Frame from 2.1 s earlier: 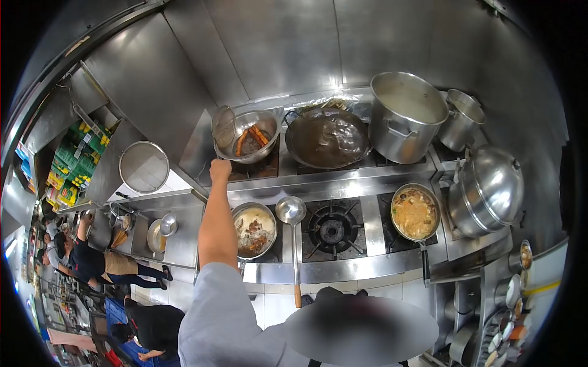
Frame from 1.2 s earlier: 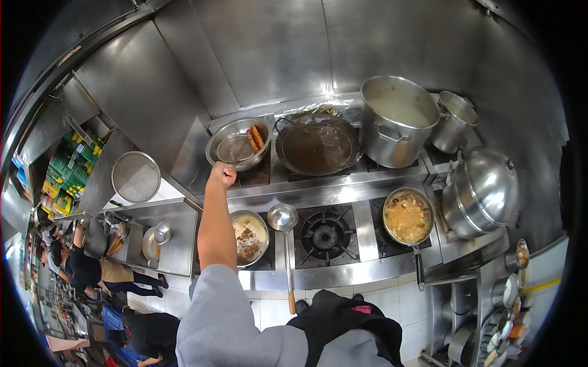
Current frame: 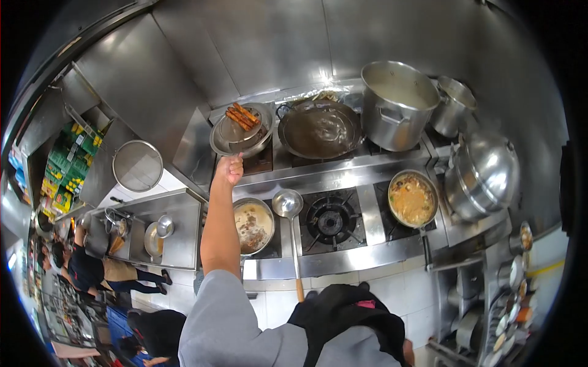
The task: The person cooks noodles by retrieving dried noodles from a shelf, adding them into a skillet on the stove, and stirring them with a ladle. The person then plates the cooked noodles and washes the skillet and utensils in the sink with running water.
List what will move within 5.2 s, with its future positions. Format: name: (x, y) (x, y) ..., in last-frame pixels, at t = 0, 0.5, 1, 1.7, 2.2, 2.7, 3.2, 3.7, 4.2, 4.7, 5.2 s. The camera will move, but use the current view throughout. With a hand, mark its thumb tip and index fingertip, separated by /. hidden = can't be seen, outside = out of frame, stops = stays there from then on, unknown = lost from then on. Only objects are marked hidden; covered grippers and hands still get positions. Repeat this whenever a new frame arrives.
long-handled mesh strainer: (239, 130) (288, 151) outside hidden hidden outside (368, 271) (230, 145) hidden hidden hidden
bunch of fried spring rolls: (243, 117) (296, 155) outside outside outside stops
clear plastic noodle bag: hidden outside outside outside outside outside outside (374, 363) (383, 296) (342, 287) (348, 287)
left hand: (237, 156)/(240, 154) (228, 212)/(240, 203) (327, 363)/(330, 364) unknown
right hand: (403, 334)/(397, 339) (364, 365)/outside outside outside outside outside outside (384, 352)/(377, 356) (363, 301)/(367, 303) (342, 271)/(350, 267) (342, 269)/(345, 266)

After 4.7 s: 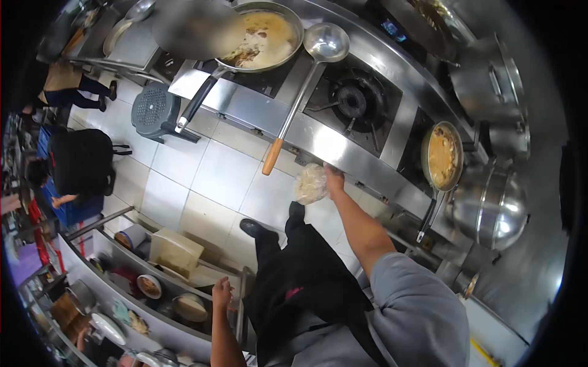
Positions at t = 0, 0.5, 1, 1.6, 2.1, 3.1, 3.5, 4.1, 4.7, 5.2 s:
clear plastic noodle bag: (311, 183) (318, 189) (301, 212) outside outside outside outside outside outside outside
left hand: (227, 282)/(228, 278) (247, 291)/(248, 288) (259, 270)/(254, 262) outside outside outside outside outside outside outside
right hand: (324, 166)/(332, 166) (326, 164)/(329, 162) (301, 192)/(300, 194) outside outside outside outside outside outside outside/(168, 362)

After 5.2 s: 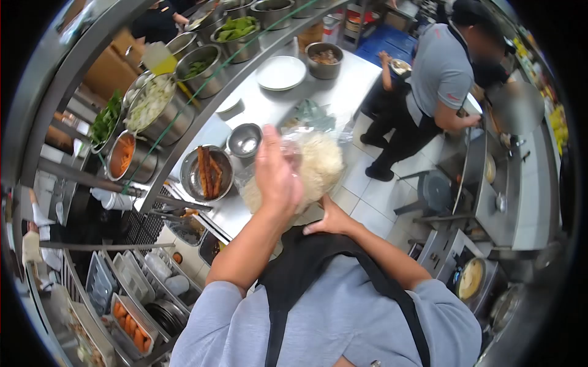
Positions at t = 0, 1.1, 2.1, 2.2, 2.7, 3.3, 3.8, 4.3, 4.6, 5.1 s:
clear plastic noodle bag: (308, 170) (363, 205) (336, 184) (337, 185) (328, 181) (331, 179) (337, 196) (338, 204) (331, 201) (294, 249)
left hand: (267, 131)/(285, 141) (356, 220)/(354, 220) (333, 189)/(335, 191) (334, 190)/(337, 192) (323, 182)/(324, 185) (331, 190)/(331, 192) (338, 203)/(337, 203) (336, 204)/(333, 196) (331, 210)/(330, 196) (288, 254)/(288, 246)
right hand: (310, 213)/(313, 190) (370, 196)/(370, 194) (344, 181)/(351, 178) (345, 181)/(353, 178) (333, 180)/(342, 173) (336, 182)/(336, 184) (336, 184)/(339, 183) (345, 193)/(342, 195) (332, 200)/(330, 193) (338, 198)/(336, 195)

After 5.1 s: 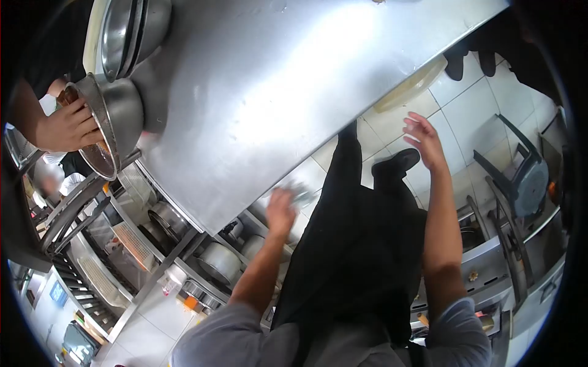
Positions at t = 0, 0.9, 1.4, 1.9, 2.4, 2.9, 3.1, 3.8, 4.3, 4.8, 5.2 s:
translucent plastic noodle bin: (411, 87) (407, 74) (416, 74) (413, 67) (425, 59) stops
block of dried noodles: hidden (410, 71) (402, 67) (403, 60) (404, 61) (404, 62) (401, 70) (421, 67) (437, 99) (457, 122) (462, 133)
left hand: (288, 203)/(290, 190) (381, 99)/(379, 80) (381, 74)/(370, 67) (389, 67)/(380, 70) (389, 67)/(392, 69) (392, 68)/(394, 65) (382, 78)/(388, 74) (399, 82)/(399, 72) (391, 77)/(388, 79) (394, 65)/(386, 67) (383, 63)/(372, 62)
right hand: (410, 128)/(409, 116) (423, 107)/(424, 113) (429, 106)/(430, 112) (424, 97)/(423, 104) (441, 95)/(447, 97) (442, 91)/(441, 92) (446, 88)/(435, 88) (441, 63)/(424, 59) (455, 106)/(443, 100) (476, 140)/(461, 121) (477, 151)/(464, 131)

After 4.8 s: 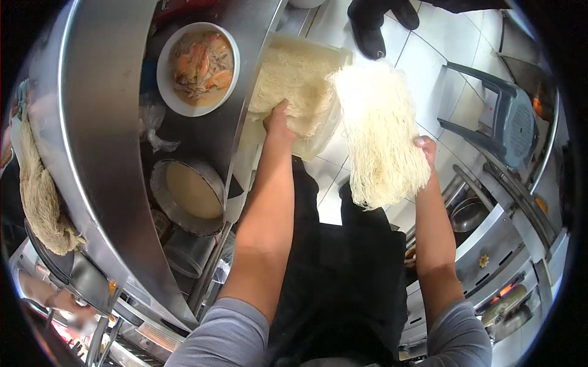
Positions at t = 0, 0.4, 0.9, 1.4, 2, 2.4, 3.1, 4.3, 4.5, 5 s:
block of dried noodles: (381, 135) (394, 143) (394, 137) (345, 113) (293, 81) hidden hidden hidden hidden hidden
block of dried noodles: (292, 90) (290, 89) (293, 100) (287, 173) (299, 185) (317, 130) (304, 117) (299, 113) (300, 113) (310, 109)
left hand: (288, 99)/(285, 102) (279, 101)/(271, 103) (278, 112)/(285, 108) (269, 198)/(281, 179) (297, 218)/(288, 200) (302, 161)/(292, 140) (299, 115)/(269, 106) (265, 121)/(274, 111) (257, 127)/(270, 118) (254, 139)/(265, 139)
right hand: (418, 141)/(389, 125) (427, 151)/(400, 135) (425, 146)/(399, 135) (365, 102)/(357, 107) (312, 96)/(320, 84) (338, 128)/(318, 127) (322, 98)/(329, 97) (335, 114)/(344, 107) (326, 126)/(336, 122) (322, 129)/(325, 110)

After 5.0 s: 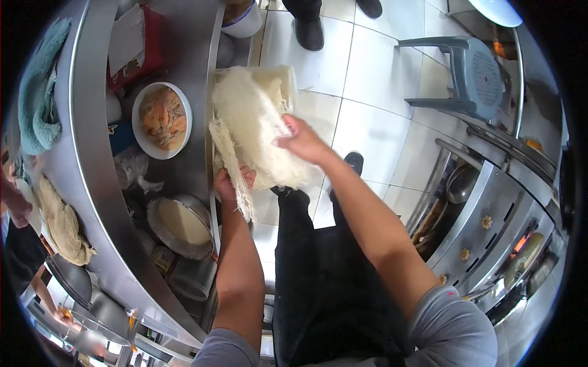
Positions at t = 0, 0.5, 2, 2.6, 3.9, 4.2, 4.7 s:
block of dried noodles: (262, 128) (289, 129) (304, 117) (282, 133) outside outside outside
narrow strip of dried noodles: (232, 170) (232, 174) (236, 119) hidden hidden hidden hidden
left hand: (224, 166)/(232, 163) (225, 168)/(233, 167) (238, 138)/(237, 137) (219, 143)/(220, 146) outside outside outside
right hand: (276, 143)/(275, 125) (299, 140)/(294, 128) (323, 128)/(326, 103) (295, 137)/(287, 125) outside outside outside

